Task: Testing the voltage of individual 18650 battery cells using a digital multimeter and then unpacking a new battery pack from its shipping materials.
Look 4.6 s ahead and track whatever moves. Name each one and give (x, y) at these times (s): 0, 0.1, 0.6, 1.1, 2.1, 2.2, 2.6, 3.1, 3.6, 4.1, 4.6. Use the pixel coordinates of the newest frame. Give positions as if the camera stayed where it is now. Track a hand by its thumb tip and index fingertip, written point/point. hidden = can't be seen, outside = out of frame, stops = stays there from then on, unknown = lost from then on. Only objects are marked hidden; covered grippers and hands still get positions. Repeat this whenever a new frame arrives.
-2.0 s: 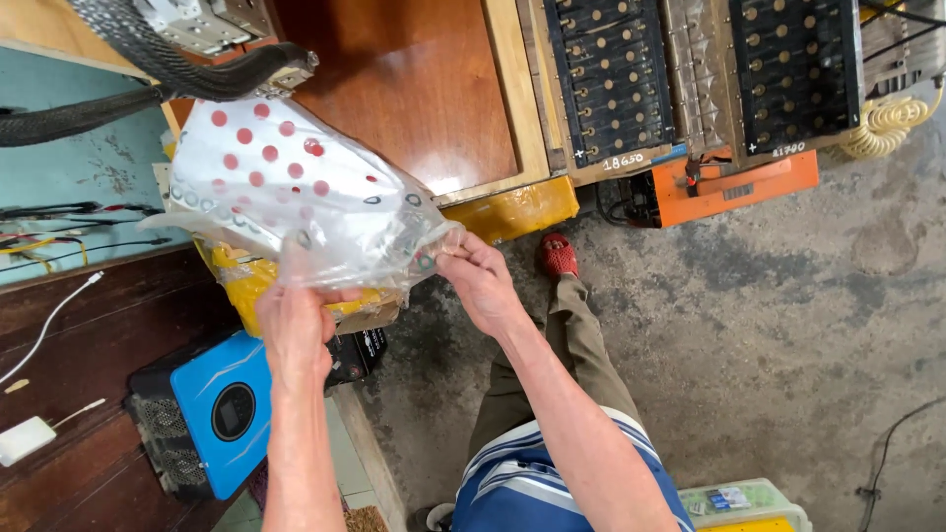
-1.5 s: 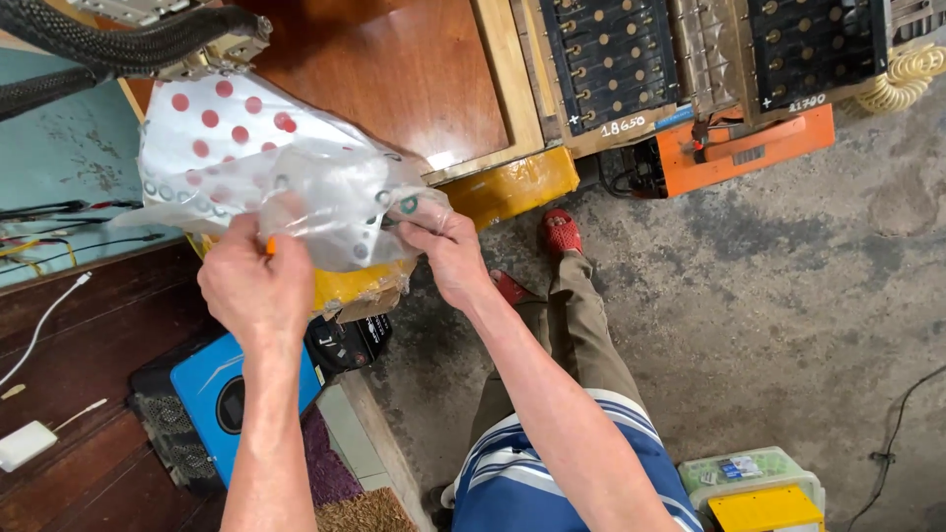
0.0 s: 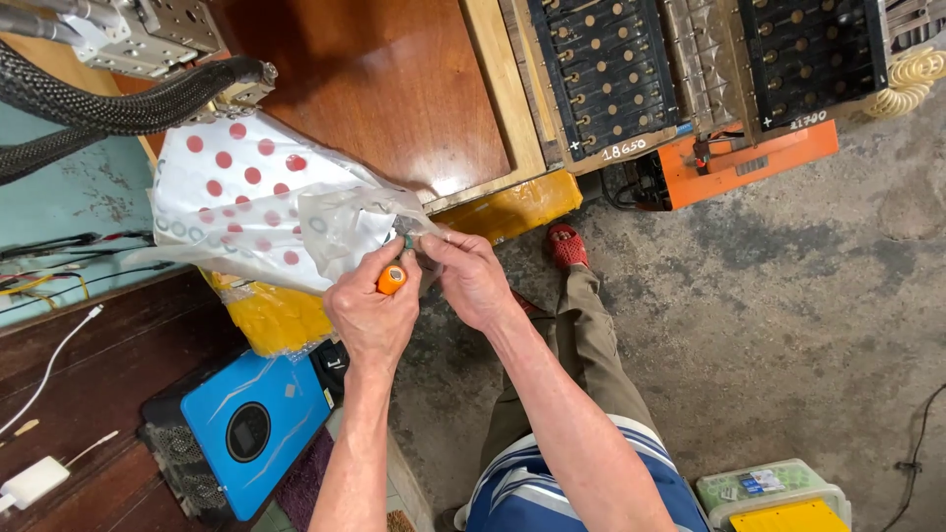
clear plastic bag of dotted sticker sheets: (278, 204) (280, 204) (279, 203) (283, 205) (288, 203) (287, 204) (290, 206) (298, 203) stops
orange battery cell: (390, 279) (395, 277) (379, 264) (391, 277) (377, 270) (376, 268) (366, 260) (381, 263) (377, 255) (372, 270) (374, 263)
left hand: (409, 254)/(400, 238) (414, 257)/(395, 229) (403, 251)/(398, 235) (412, 248)/(396, 234) (410, 238)/(399, 234) (411, 243)/(392, 223) (391, 242)/(382, 222) (402, 239)/(401, 223) (408, 231)/(403, 212) (396, 262)/(388, 241) (406, 247)/(395, 231)
right hand: (420, 238)/(413, 233) (420, 237)/(410, 229) (419, 238)/(414, 230) (423, 224)/(419, 224) (412, 241)/(421, 212) (414, 243)/(426, 214) (411, 243)/(424, 217) (417, 243)/(420, 216) (414, 235)/(421, 216) (407, 236)/(418, 220) (404, 236)/(415, 223)

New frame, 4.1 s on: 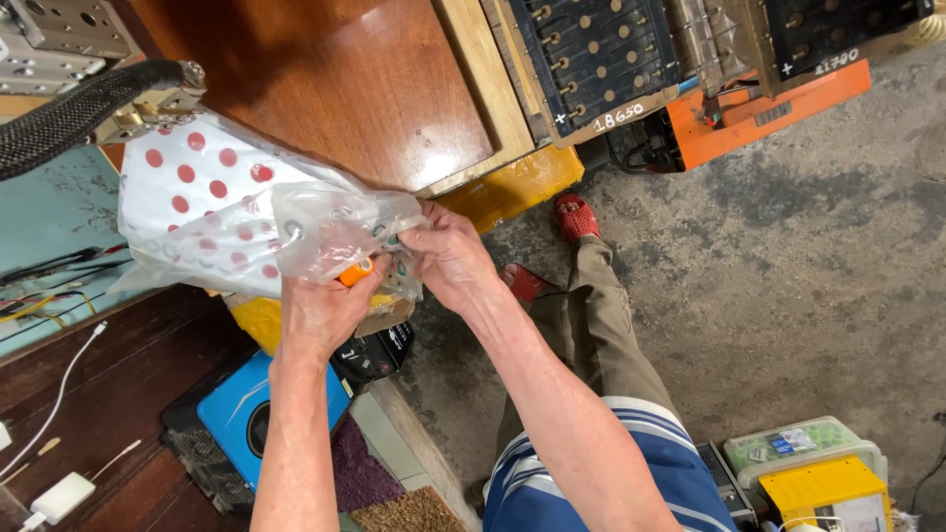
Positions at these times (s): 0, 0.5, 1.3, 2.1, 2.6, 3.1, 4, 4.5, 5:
clear plastic bag of dotted sticker sheets: (263, 214) (263, 211) (261, 197) (251, 203) (255, 204) (269, 198) (275, 198) stops
orange battery cell: (355, 272) (355, 265) (365, 242) (355, 239) (346, 249) (351, 250) (353, 245) stops
left hand: (380, 261)/(369, 239) (387, 244)/(373, 228) (375, 239)/(379, 222) (377, 220)/(376, 223) (373, 218)/(370, 225) (378, 229)/(377, 224) (391, 227)/(380, 215) (386, 222)/(379, 247) (386, 226)/(389, 214)
right hand: (388, 232)/(400, 212) (383, 233)/(395, 217) (394, 229)/(395, 228) (393, 234)/(391, 226) (402, 236)/(398, 231) (412, 220)/(411, 206) (395, 227)/(410, 214) (395, 236)/(401, 216) (401, 236)/(407, 221)

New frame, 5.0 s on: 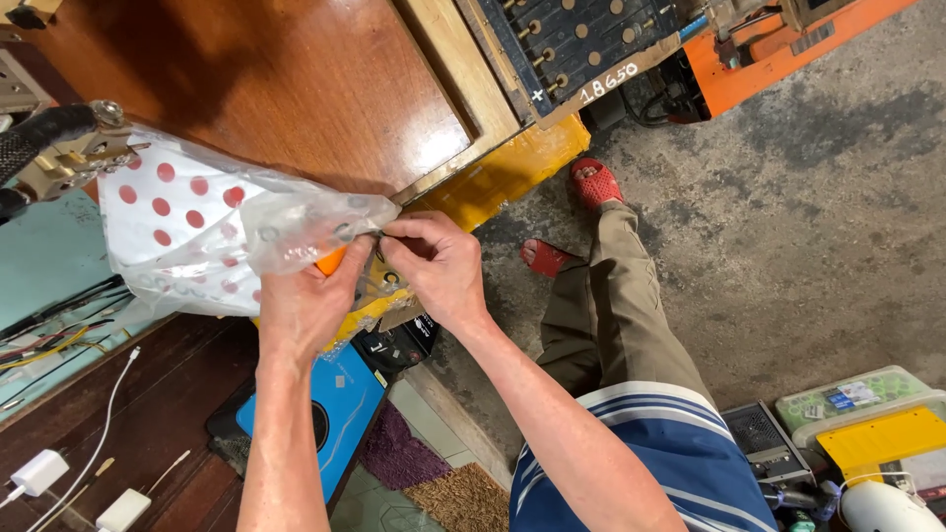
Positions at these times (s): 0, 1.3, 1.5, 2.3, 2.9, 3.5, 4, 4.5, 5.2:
orange battery cell: (330, 260) (322, 219) (322, 217) (324, 222) (318, 231) (366, 272) (479, 477) (460, 516) outside
small green insulator ring sticker: hidden hidden hidden hidden (397, 223) (477, 257) (502, 476) (511, 515) outside
left hand: (361, 241)/(364, 226) (380, 228)/(342, 217) (380, 221)/(344, 208) (376, 225)/(359, 205) (368, 237)/(348, 222) (403, 269)/(385, 249) (476, 507)/(510, 447) (508, 511)/(511, 530) outside
right hand: (384, 245)/(389, 228) (387, 225)/(385, 223) (383, 223)/(385, 225) (367, 218)/(388, 224) (399, 221)/(397, 224) (495, 255)/(491, 262) (504, 458)/(518, 471) outside (558, 526)/(570, 472)

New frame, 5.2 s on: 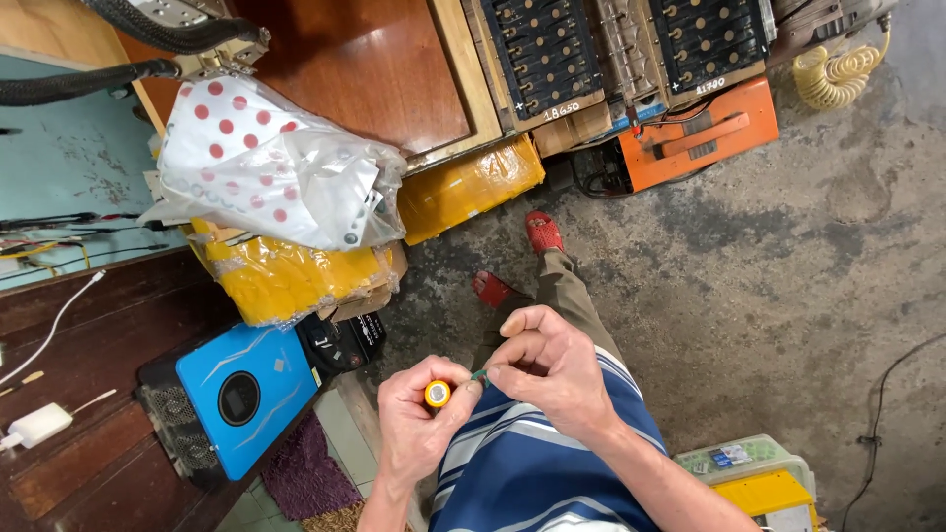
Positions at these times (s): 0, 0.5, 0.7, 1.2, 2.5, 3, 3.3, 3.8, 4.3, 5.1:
orange battery cell: (438, 395) (472, 401) (472, 409) (476, 422) (467, 419) (471, 424) (470, 429) (465, 432) (441, 434) (318, 281)
small green insulator ring sticker: (480, 377) (486, 401) (484, 411) (483, 424) (475, 428) (482, 431) (485, 433) (476, 435) (451, 437) hidden
left hand: (475, 385)/(472, 395) (470, 420)/(480, 390) (473, 426)/(478, 398) (476, 437)/(478, 409) (471, 434)/(472, 411) (475, 445)/(479, 418) (471, 447)/(478, 419) (465, 447)/(469, 425) (438, 448)/(448, 426) (316, 240)/(308, 262)
right hand: (493, 370)/(505, 336) (503, 393)/(527, 369) (498, 409)/(526, 389) (496, 423)/(524, 406) (480, 417)/(471, 401) (483, 419)/(472, 406) (486, 419)/(476, 417) (476, 456)/(464, 419) (448, 448)/(431, 417) (385, 216)/(378, 233)

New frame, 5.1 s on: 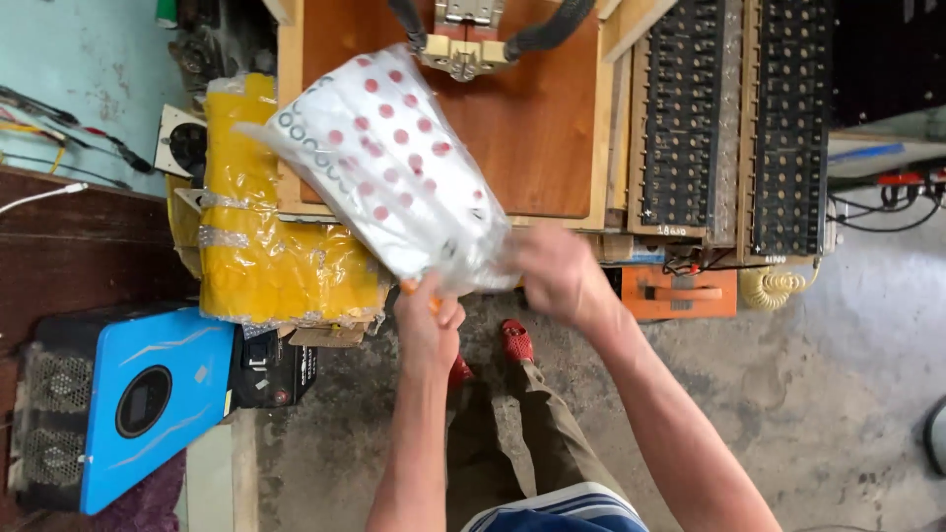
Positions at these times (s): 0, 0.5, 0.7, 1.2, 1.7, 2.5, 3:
clear plastic bag of dotted sticker sheets: (396, 166) (385, 213) (365, 203) (370, 221) (408, 226) (422, 289) (504, 327)
orange battery cell: (423, 296) (396, 357) (372, 358) (379, 316) (416, 331) (431, 429) (511, 493)
left hand: (442, 254)/(421, 272) (408, 338)/(383, 318) (355, 327)/(396, 323) (402, 291)/(409, 303) (450, 319)/(433, 293) (424, 398)/(438, 380) (533, 462)/(529, 477)
right hand: (524, 257)/(503, 271) (446, 316)/(425, 291) (415, 299)/(418, 279) (435, 328)/(438, 329) (497, 340)/(513, 338) (496, 334)/(495, 355) (561, 315)/(565, 297)

